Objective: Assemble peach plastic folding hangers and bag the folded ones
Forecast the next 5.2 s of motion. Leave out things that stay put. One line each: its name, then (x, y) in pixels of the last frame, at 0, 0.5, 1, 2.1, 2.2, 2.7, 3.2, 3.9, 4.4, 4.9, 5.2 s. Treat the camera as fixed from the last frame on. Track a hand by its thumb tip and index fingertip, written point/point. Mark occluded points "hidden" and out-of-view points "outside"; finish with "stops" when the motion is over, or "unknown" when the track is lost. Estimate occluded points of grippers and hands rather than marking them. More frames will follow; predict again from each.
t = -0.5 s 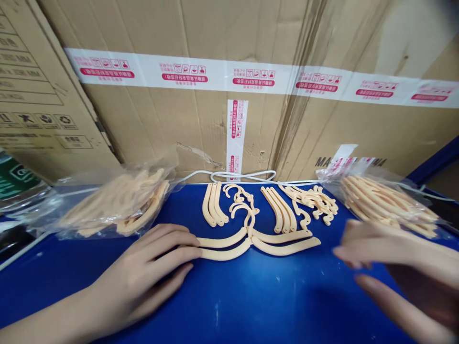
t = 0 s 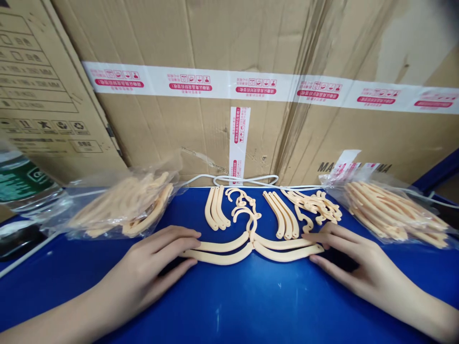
peach hanger hook: (246, 200) (246, 200) (246, 200) (246, 200) (246, 200) (248, 200) (257, 161) (288, 237) (280, 248) (276, 252) (278, 252)
peach hanger arm: (208, 209) (208, 209) (208, 209) (208, 209) (208, 209) (208, 207) (207, 201) (221, 239) (210, 267) (209, 274) (206, 292)
left hand: (190, 256)/(202, 249) (188, 257)/(202, 252) (180, 254)/(199, 247) unknown
right hand: (314, 254)/(301, 240) (310, 254)/(305, 243) (316, 252)/(311, 241) (284, 208)/(277, 209) (270, 202)/(264, 202) (245, 202)/(253, 201) (262, 185)/(264, 183) (264, 271)/(265, 266) (265, 287)/(265, 283) (262, 290)/(264, 278) (260, 292)/(268, 281)

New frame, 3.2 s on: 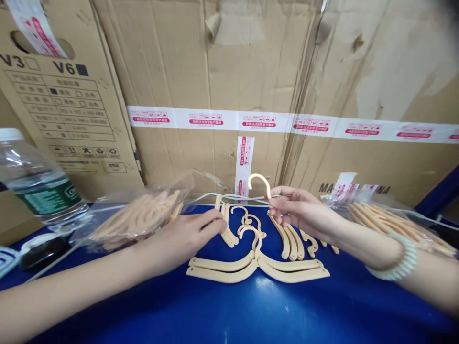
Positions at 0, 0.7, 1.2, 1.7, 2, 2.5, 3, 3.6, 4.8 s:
peach hanger hook: (263, 183) (291, 252) (285, 262) (282, 267) (284, 267) (287, 266) (280, 264) (284, 267) (282, 269)
peach hanger arm: (218, 218) (233, 252) (224, 279) (222, 286) (220, 302) (220, 285) (219, 291) (221, 302) (225, 296)
left hand: (199, 230)/(224, 235) (238, 268)/(230, 233) (250, 301)/(239, 297) (246, 300)/(246, 314) (250, 305)/(252, 320) (245, 302)/(249, 306) (246, 300)/(249, 317) (250, 308)/(253, 326) (248, 307)/(253, 326)
right hand: (267, 205)/(269, 203) (271, 285)/(272, 283) (272, 302)/(273, 300) (270, 306)/(271, 295) (269, 309)/(275, 299) (271, 294)/(277, 291) (268, 294)/(265, 294) (268, 294)/(270, 305) (268, 298)/(268, 303)

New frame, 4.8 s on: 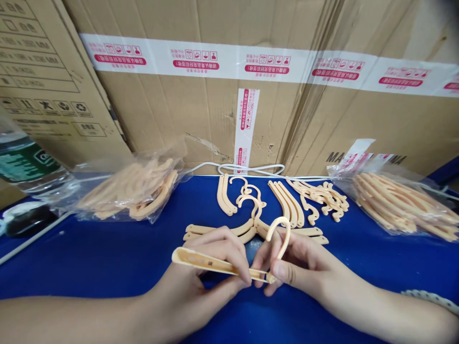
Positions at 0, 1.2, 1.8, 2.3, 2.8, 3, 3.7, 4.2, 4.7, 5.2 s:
peach hanger hook: (285, 238) (284, 237) (286, 237) (289, 245) (271, 239) (269, 236) (249, 221) (250, 221) (248, 218) (255, 216)
peach hanger arm: (219, 266) (214, 276) (215, 273) (220, 245) (220, 242) (221, 239) (212, 224) (211, 224) (210, 225) (206, 222)
peach hanger arm: (283, 203) (283, 203) (283, 203) (283, 203) (283, 203) (283, 203) (281, 202) (281, 202) (282, 202) (270, 182)
left hand: (244, 271)/(249, 290) (242, 272)/(247, 293) (246, 274)/(249, 292) (245, 271)/(241, 272) (246, 270)/(243, 249) (254, 274)/(249, 258) (254, 250)/(239, 242) (257, 253)/(241, 244) (253, 257)/(239, 245) (251, 251)/(240, 245)
right hand: (268, 266)/(266, 268) (265, 263)/(262, 268) (263, 262)/(266, 268) (261, 270)/(273, 273) (269, 248)/(268, 253) (270, 248)/(267, 248) (282, 219)/(284, 228) (287, 219)/(282, 227) (287, 226)/(281, 230) (306, 179)/(293, 180)

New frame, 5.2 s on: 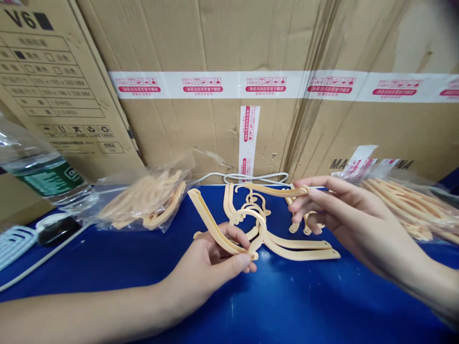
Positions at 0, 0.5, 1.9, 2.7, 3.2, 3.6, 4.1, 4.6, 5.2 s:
peach hanger hook: (261, 224) (243, 238) (246, 209) (283, 228) (275, 228) (274, 222) (271, 221) stops
peach hanger arm: (214, 230) (214, 237) (207, 219) (238, 262) (237, 265) (240, 261) (237, 261) (237, 261) (232, 262)
peach hanger arm: (274, 191) (283, 201) (299, 254) (314, 271) (307, 271) (306, 261) (304, 259) stops
left hand: (258, 258)/(248, 253) (258, 263)/(255, 258) (248, 246)/(237, 239) (217, 248)/(213, 252) (215, 255)/(208, 260) (221, 253)/(214, 259) (220, 259)/(218, 261) (221, 252)/(219, 257) (215, 216)/(236, 209)
right hand: (307, 188)/(295, 189) (282, 239)/(274, 223) (303, 260)/(305, 252) (363, 253)/(355, 264) unknown

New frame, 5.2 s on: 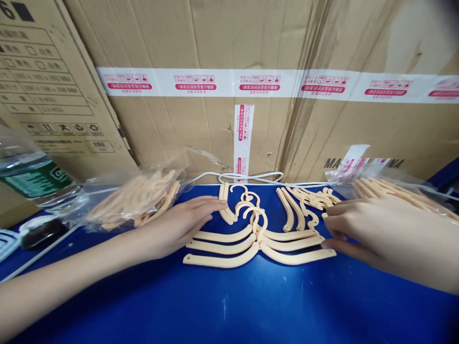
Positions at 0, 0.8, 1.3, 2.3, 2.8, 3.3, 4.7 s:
peach hanger hook: (241, 186) (241, 186) (241, 186) (261, 201) (275, 200) (282, 233) (279, 245)
peach hanger arm: (221, 204) (222, 205) (216, 209) (226, 212) (216, 226) (207, 248) (210, 254)
left hand: (209, 216)/(229, 209) (204, 217)/(229, 216) (211, 217)/(222, 223) (227, 224)/(235, 228) (238, 244)/(230, 232) (239, 262)/(228, 272) (242, 275)/(230, 267)
right hand: (328, 236)/(350, 246) (328, 213)/(334, 221) (257, 199)/(248, 200) (277, 193)/(271, 193) (271, 230)/(269, 221) (259, 263)/(261, 262) (253, 288)/(261, 280)

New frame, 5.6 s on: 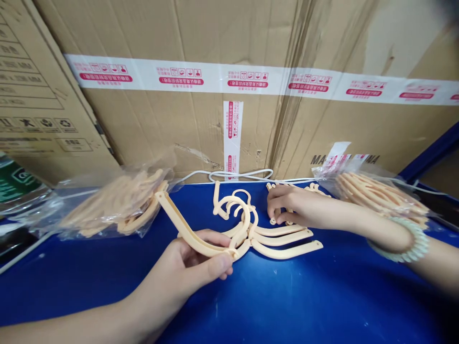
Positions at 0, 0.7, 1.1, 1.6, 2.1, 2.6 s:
peach hanger hook: (244, 212) (232, 219) (211, 243) (216, 259) (217, 265) (231, 253)
peach hanger arm: (188, 235) (188, 238) (187, 239) (196, 250) (196, 252) (203, 249)
peach hanger arm: (273, 204) (251, 201) (265, 218) (260, 231) (260, 235) (261, 245)
left hand: (236, 256)/(230, 246) (239, 266)/(230, 256) (240, 271)/(233, 265) (242, 291)/(235, 285) (243, 293)/(238, 286) (239, 299)/(232, 288)
right hand: (273, 215)/(276, 225) (269, 207)/(265, 206) (249, 251)/(249, 248) (246, 270)/(248, 272) (245, 272)/(246, 275) (241, 298)/(252, 287)

